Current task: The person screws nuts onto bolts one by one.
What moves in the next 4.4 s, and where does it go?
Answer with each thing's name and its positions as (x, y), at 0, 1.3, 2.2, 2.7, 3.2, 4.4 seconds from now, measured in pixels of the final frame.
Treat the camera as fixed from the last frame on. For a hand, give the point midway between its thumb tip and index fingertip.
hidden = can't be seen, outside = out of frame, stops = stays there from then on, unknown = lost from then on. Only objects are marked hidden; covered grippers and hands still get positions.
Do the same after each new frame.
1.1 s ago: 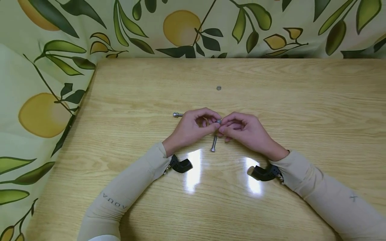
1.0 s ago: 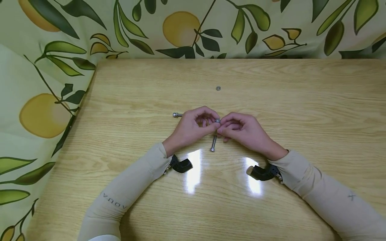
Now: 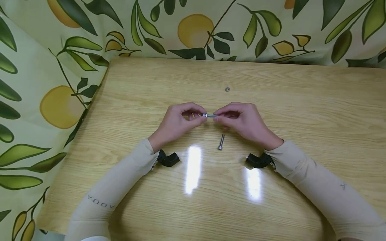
medium steel bolt: (210, 116) (185, 118) (189, 118) stops
steel hex nut: (206, 115) (182, 118) stops
left hand: (208, 116) (182, 118) (183, 117) (182, 109) (199, 92) (232, 91)
right hand: (217, 117) (193, 119) (201, 118) (217, 137) (221, 154) (235, 150)

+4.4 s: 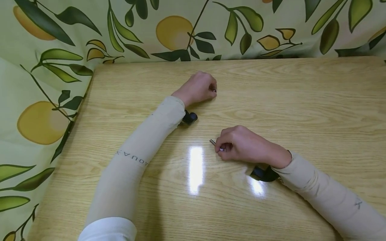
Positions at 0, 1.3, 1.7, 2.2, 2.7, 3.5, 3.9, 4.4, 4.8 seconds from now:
long steel bolt: (217, 145) (223, 122) (225, 116) stops
steel hex nut: (214, 90) hidden hidden (214, 114) (215, 116) (216, 117) (214, 117) stops
left hand: (217, 92) (211, 101) (213, 109) (216, 114) (217, 116) (217, 116) (217, 118) (217, 116) (216, 115)
right hand: (221, 153) (230, 120) (233, 114) stops

